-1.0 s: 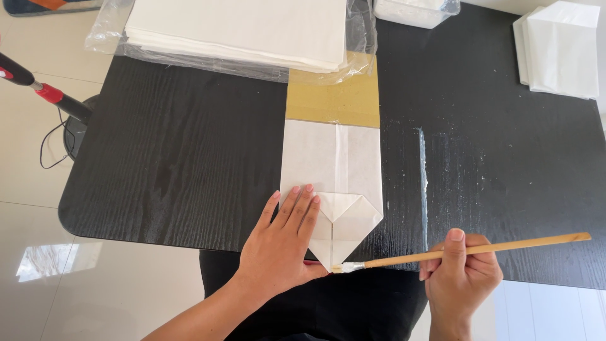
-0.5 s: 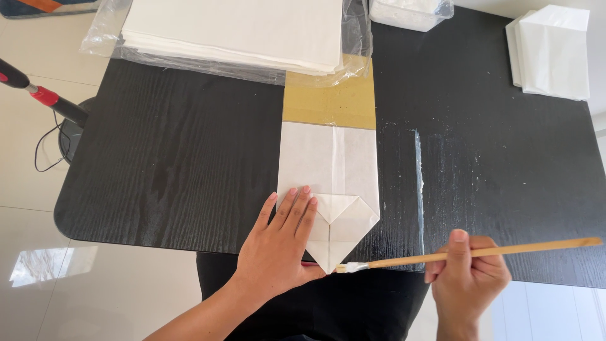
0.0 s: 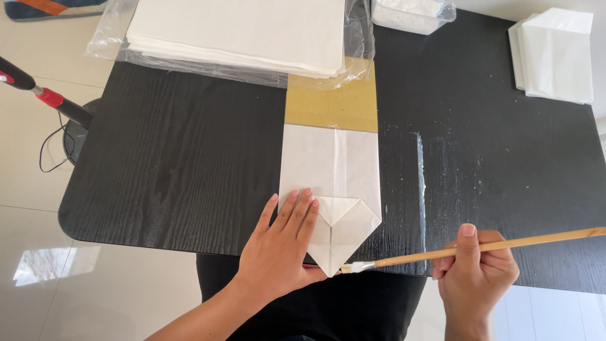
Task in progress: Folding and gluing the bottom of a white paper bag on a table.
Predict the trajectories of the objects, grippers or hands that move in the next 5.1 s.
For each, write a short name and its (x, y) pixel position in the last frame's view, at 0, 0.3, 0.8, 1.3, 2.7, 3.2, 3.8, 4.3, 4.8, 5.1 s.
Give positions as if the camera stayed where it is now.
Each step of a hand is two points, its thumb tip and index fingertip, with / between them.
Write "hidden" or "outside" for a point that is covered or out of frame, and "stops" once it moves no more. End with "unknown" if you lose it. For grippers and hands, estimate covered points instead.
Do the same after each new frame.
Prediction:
wooden glue brush: (475, 249) (462, 241) (469, 243) (442, 234) (538, 68) (432, 22) stops
white paper bag: (330, 194) (331, 194) (330, 194) (332, 195) (330, 190) (328, 185) (326, 181) (329, 188) (306, 238) (307, 237)
yellow cardboard template: (331, 107) (331, 107) (331, 107) (331, 107) (331, 107) (331, 107) (331, 107) (331, 107) (326, 149) (336, 148)
left hand: (333, 270)/(315, 202) (330, 272)/(315, 202) (334, 270)/(314, 201) (335, 271)/(315, 200) (336, 237)/(320, 194) unknown
right hand: (468, 223)/(458, 252) (445, 217)/(435, 238) (451, 220)/(440, 242) (422, 210)/(417, 236) (519, 52)/(523, 41) (422, 24)/(421, 10) (414, 28)/(431, 8) (411, 122)/(436, 88) (342, 145)/(368, 109) (363, 114)/(381, 106)

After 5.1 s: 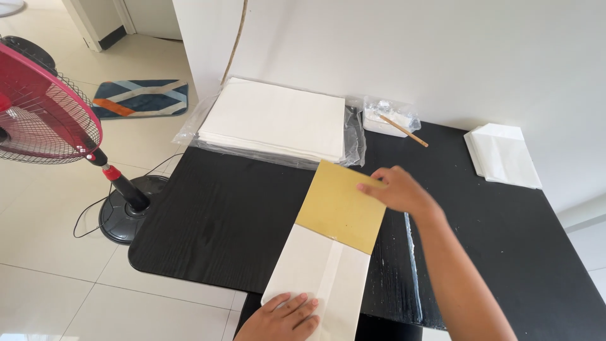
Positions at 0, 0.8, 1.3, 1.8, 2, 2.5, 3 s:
white paper bag: (317, 287) (297, 282) (283, 278) (291, 273) (282, 273) (325, 259) (378, 243)
yellow cardboard template: (340, 212) (323, 268) (348, 244) (358, 246) (350, 244) (361, 233) (363, 186)
right hand: (358, 184)/(372, 181) (334, 245)/(350, 210) (400, 221)/(430, 240) (417, 229)/(429, 247) (408, 227)/(419, 244) (393, 187)/(400, 193) (408, 260)/(401, 227)

